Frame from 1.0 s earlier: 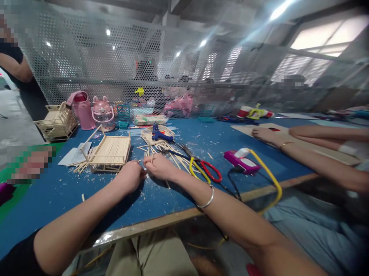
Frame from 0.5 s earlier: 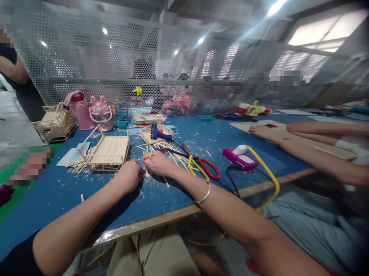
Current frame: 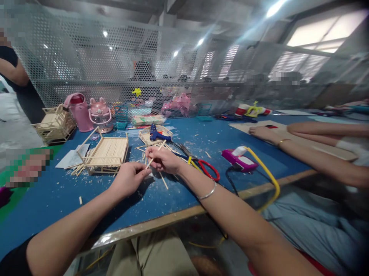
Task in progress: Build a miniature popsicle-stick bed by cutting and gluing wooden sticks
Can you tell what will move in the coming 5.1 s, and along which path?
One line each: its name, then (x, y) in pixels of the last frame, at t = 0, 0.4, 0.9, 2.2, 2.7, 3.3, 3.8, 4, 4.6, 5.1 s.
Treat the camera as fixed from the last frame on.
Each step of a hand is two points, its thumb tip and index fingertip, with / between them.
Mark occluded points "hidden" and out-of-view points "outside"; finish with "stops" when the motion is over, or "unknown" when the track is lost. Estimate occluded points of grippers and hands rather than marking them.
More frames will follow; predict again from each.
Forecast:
thin wooden stick: (156, 154) (159, 159) (153, 163) (159, 155) (152, 159) hidden hidden hidden hidden hidden
small white piece of sandpaper: (148, 169) (148, 173) (145, 172) (146, 174) (146, 178) stops
left hand: (150, 169)/(150, 175) (143, 174)/(145, 176) (142, 176)/(144, 178) (147, 178)/(144, 183) (145, 176)/(143, 181) (145, 176)/(143, 179) (146, 176)/(144, 182) stops
right hand: (148, 157)/(147, 158) (155, 168)/(152, 168) (151, 170)/(149, 172) (157, 152)/(157, 150) (152, 160)/(150, 159) (154, 167)/(150, 169) (154, 168)/(151, 170) stops

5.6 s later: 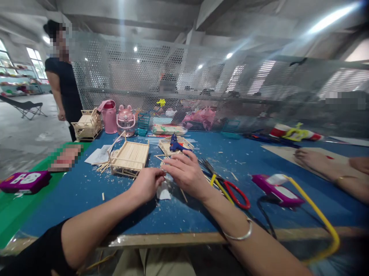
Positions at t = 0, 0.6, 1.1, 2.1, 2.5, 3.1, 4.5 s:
thin wooden stick: (163, 166) (172, 169) (170, 169) (169, 167) (168, 167) (168, 167) (174, 165)
left hand: (163, 179)/(167, 183) (162, 186)/(166, 175) (163, 189)/(163, 167) (163, 187)/(163, 163) (163, 187)/(163, 163) (162, 187)/(163, 163) (167, 181)/(170, 185)
right hand: (170, 171)/(162, 171) (168, 166)/(171, 176) (165, 169)/(167, 178) (164, 167)/(165, 176) (164, 168)/(165, 177) (163, 168)/(163, 174) (169, 161)/(172, 170)

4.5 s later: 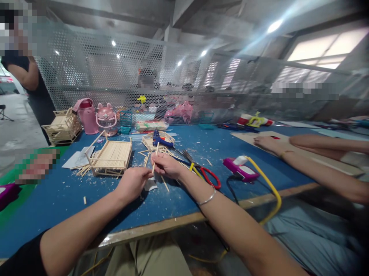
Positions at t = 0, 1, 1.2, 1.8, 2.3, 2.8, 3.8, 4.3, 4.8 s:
thin wooden stick: (155, 158) (150, 160) (150, 159) (151, 171) (158, 166) (166, 176) (160, 174) (160, 180) (167, 148)
small white piece of sandpaper: (151, 184) (152, 184) (151, 183) (148, 178) (150, 169) (147, 177) (146, 176) (145, 170) (150, 179)
left hand: (150, 173)/(153, 177) (150, 183)/(144, 154) (151, 184)/(144, 155) (143, 162)/(141, 144) (145, 164)/(145, 148) (141, 161)/(142, 148) (143, 164)/(145, 152) (145, 159)/(147, 161) (146, 171)/(144, 160)
right hand: (150, 154)/(153, 163) (146, 162)/(147, 170) (146, 164)/(148, 171) (147, 191)/(146, 173) (158, 170)/(154, 165) (151, 182)/(159, 181) (152, 178)/(156, 177) (149, 171)/(148, 173) (160, 147)/(156, 154)

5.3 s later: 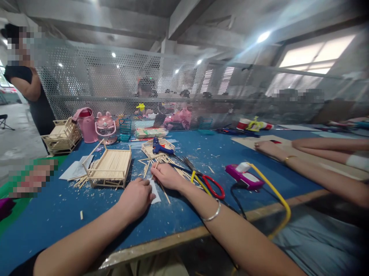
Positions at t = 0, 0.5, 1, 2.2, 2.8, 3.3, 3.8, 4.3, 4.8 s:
thin wooden stick: (156, 167) (154, 168) (155, 165) (156, 164) (151, 168) (163, 157) (161, 164) (160, 172) (155, 171)
small white piece of sandpaper: (154, 192) (152, 193) (152, 193) (150, 190) (150, 195) (145, 195) (152, 190) (152, 189) (152, 192)
left hand: (155, 194)/(151, 198) (152, 195)/(149, 197) (152, 196)/(149, 199) (151, 194)/(149, 195) (150, 197)/(148, 197) (143, 184)/(151, 183) (141, 195)/(146, 198) (149, 191)/(147, 195) (149, 192)/(147, 195)
right hand: (151, 168)/(153, 178) (150, 170)/(151, 179) (150, 168)/(153, 176) (150, 167)/(154, 174) (146, 173)/(146, 177) (155, 161)/(157, 170) (154, 169)/(154, 173) (156, 179)/(156, 184) (149, 175)/(152, 181)

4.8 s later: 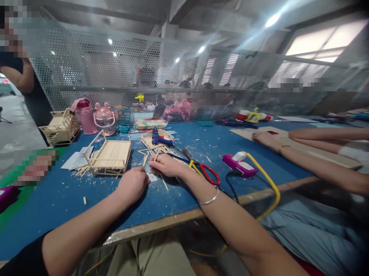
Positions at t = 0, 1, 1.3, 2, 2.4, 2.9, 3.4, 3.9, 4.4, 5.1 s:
miniature wooden stick bed frame: (111, 156) (111, 156) (112, 156) (118, 163) (124, 164) stops
thin wooden stick: (155, 159) (152, 172) (158, 167) (161, 155) (161, 156) (161, 158) (159, 142) (158, 145) (148, 147) (146, 152)
left hand: (149, 179)/(147, 183) (106, 154)/(89, 132) (97, 169)/(98, 155) (107, 166)/(109, 157) (110, 161)/(115, 153) (104, 157)/(110, 145) (140, 142)/(139, 137) (135, 135)/(135, 132) (140, 156)/(144, 152) (150, 160)/(148, 163)
right hand: (149, 164)/(151, 170) (144, 169)/(141, 170) (148, 164)/(148, 166) (152, 153)/(152, 157) (154, 166)/(154, 161) (161, 161)/(151, 153) (156, 141)/(148, 127) (152, 144)/(158, 148) (143, 142)/(148, 149) (140, 146)/(147, 153)

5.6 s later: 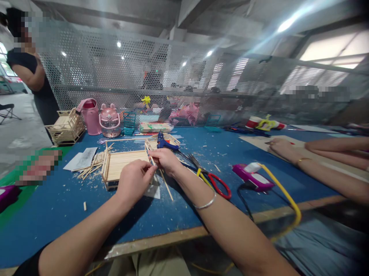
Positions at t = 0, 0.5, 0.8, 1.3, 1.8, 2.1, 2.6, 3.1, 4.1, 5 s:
miniature wooden stick bed frame: (127, 167) (127, 167) (127, 167) (127, 167) (127, 167) (127, 167) (127, 167) (127, 167) (128, 166) (124, 158)
thin wooden stick: (151, 158) (151, 159) (151, 158) (151, 158) (151, 159) (151, 159) (152, 159) (152, 157) (165, 145) (151, 173)
small white piece of sandpaper: (152, 192) (152, 192) (152, 192) (152, 192) (152, 192) (152, 192) (152, 192) (152, 192) (152, 192) (148, 186)
left hand: (154, 167)/(153, 170) (155, 169)/(154, 171) (154, 166)/(153, 171) (153, 166)/(152, 171) (153, 172)/(151, 173) (153, 168)/(152, 171) (154, 167)/(153, 171) (154, 167)/(155, 168) (146, 175)/(146, 168) (140, 185)/(142, 181)
right hand: (146, 151)/(152, 159) (146, 152)/(151, 160) (146, 151)/(150, 160) (147, 153)/(154, 161) (148, 157)/(154, 163) (149, 157)/(155, 162) (150, 156)/(156, 163) (150, 155)/(155, 162) (163, 146)/(166, 151) (147, 172)/(152, 176)

